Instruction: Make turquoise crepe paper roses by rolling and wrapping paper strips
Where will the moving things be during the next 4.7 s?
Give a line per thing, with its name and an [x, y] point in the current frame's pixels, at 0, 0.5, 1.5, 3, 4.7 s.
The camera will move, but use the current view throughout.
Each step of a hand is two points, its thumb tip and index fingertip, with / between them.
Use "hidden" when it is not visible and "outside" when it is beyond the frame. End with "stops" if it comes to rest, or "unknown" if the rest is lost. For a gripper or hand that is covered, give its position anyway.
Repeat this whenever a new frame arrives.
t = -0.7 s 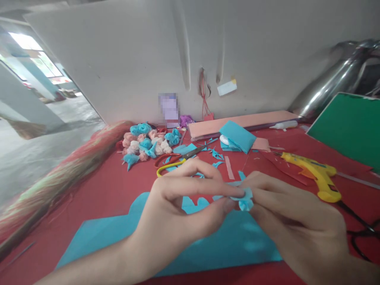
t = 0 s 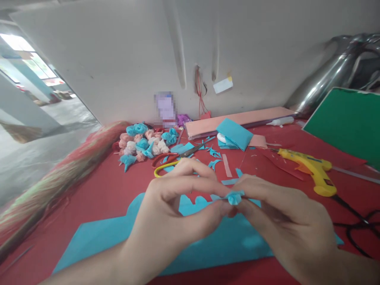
small turquoise crepe paper rose: [235, 197] [230, 190] [230, 192] [239, 212] [225, 238]
left hand: [232, 204]/[247, 200] [228, 197]/[237, 197] [232, 197]/[237, 203] [237, 220]/[237, 225] [236, 227]/[222, 231]
right hand: [225, 200]/[225, 209] [228, 194]/[229, 199] [230, 198]/[240, 216] [228, 218]/[236, 233] [215, 259]/[221, 250]

